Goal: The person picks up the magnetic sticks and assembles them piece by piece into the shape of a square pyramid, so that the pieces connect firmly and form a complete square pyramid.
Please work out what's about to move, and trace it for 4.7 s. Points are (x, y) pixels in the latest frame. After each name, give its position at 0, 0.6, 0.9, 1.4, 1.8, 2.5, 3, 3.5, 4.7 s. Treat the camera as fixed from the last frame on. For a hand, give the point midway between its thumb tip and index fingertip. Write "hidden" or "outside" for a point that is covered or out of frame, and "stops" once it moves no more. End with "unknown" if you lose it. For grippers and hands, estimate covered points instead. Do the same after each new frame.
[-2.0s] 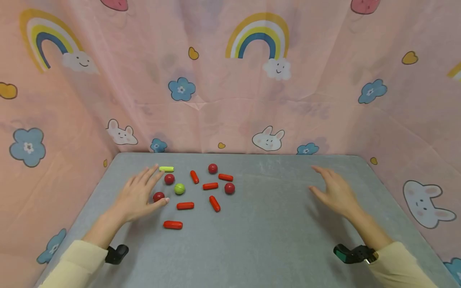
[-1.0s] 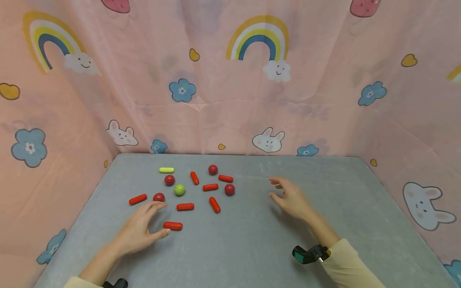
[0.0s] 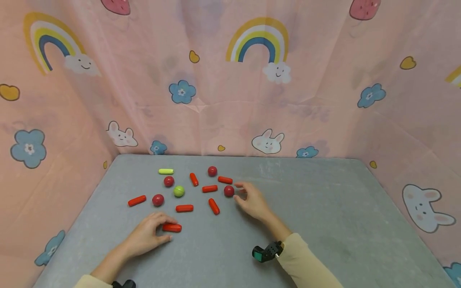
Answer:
red magnetic stick: (172, 228) (172, 227) (172, 228) (175, 225) (186, 220) (212, 207) (223, 202) (230, 201) (236, 205)
red magnetic ball: (229, 191) (229, 191) (229, 191) (230, 192) (233, 191) (237, 199) (244, 201) (246, 202) (250, 204)
left hand: (183, 229) (183, 227) (183, 227) (185, 225) (196, 220) (221, 207) (232, 201) (239, 202) (230, 186)
right hand: (241, 190) (234, 187) (233, 188) (233, 190) (237, 190) (242, 198) (247, 200) (250, 201) (253, 205)

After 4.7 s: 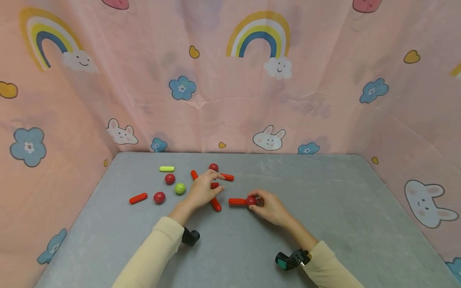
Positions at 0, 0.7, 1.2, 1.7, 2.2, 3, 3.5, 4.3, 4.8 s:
red magnetic stick: (238, 202) (238, 205) (238, 205) (238, 205) (238, 205) (239, 215) (236, 219) (235, 220) (240, 223)
red magnetic ball: (251, 201) (252, 203) (252, 204) (252, 203) (253, 204) (254, 213) (251, 217) (251, 219) hidden
red magnetic ball: (213, 168) (213, 168) (215, 169) (213, 171) (214, 173) (214, 205) (217, 220) (220, 221) (225, 222)
left hand: (231, 183) (225, 168) (225, 169) (223, 171) (224, 172) (224, 205) (227, 219) (231, 221) (235, 221)
right hand: (255, 201) (256, 203) (256, 203) (256, 203) (256, 204) (258, 213) (255, 216) (252, 217) (243, 222)

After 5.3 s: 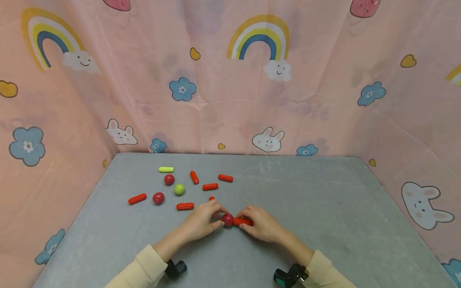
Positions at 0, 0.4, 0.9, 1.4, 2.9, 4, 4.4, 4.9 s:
red magnetic stick: (243, 222) (246, 215) (255, 208) (260, 209) (254, 212) (250, 215) stops
red magnetic ball: (228, 220) (235, 208) (250, 197) (256, 198) (252, 200) stops
red magnetic stick: (212, 199) (212, 199) (216, 207) (217, 207) (235, 200) stops
left hand: (232, 217) (228, 205) (227, 208) (226, 207) (244, 199) (244, 198) (244, 198) (236, 194)
right hand: (245, 222) (250, 215) (260, 208) (265, 209) (260, 210) (255, 198) stops

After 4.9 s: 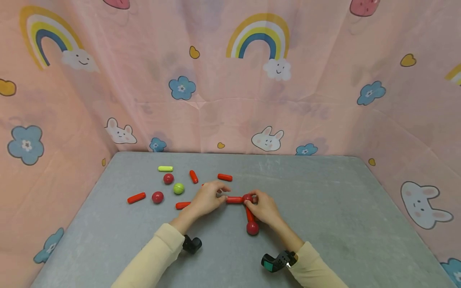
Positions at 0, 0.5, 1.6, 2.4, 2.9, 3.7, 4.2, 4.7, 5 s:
red magnetic ball: (253, 228) (253, 228) (252, 229) (253, 228) (253, 228) (253, 228) (251, 228) (238, 228) (234, 227)
green magnetic ball: (179, 189) hidden (178, 187) (192, 188) (211, 195) (222, 200) (226, 197) (229, 190) (230, 191)
left hand: (235, 193) (212, 182) (190, 185) (204, 186) (221, 194) (232, 198) (232, 198) (244, 217) (246, 224)

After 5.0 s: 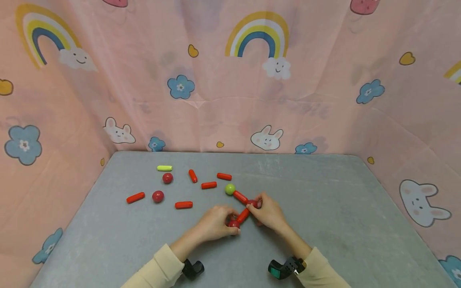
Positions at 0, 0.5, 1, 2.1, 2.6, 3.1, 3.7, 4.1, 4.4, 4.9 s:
red magnetic stick: (243, 215) (242, 218) (239, 221) stops
red magnetic ball: (233, 226) (229, 226) (225, 221) (222, 222) stops
red magnetic ball: (253, 204) (252, 212) (252, 220) stops
red magnetic stick: (241, 198) (242, 200) (248, 202) stops
green magnetic ball: (230, 190) (234, 190) (245, 192) stops
red magnetic stick: (184, 205) (184, 205) (184, 205) (184, 205) (184, 205) (185, 205) (195, 202) (212, 197) (222, 195) (229, 195)
left hand: (246, 223) (243, 223) (236, 221) (219, 206) (198, 201) (194, 203) (206, 201) (222, 197) (231, 195) (238, 194)

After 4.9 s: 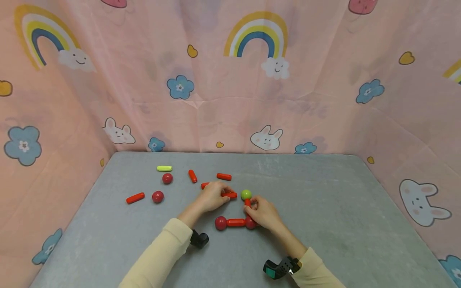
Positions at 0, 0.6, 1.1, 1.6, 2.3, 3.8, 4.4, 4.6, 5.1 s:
red magnetic ball: (158, 197) (158, 197) (158, 197) (158, 197) (158, 197) (167, 197) (191, 194) (197, 194) (211, 195)
left hand: (238, 194) (242, 194) (242, 194) (241, 193) (205, 186) (180, 194) (201, 191) (208, 192) (222, 193)
right hand: (253, 205) (255, 202) (252, 192) stops

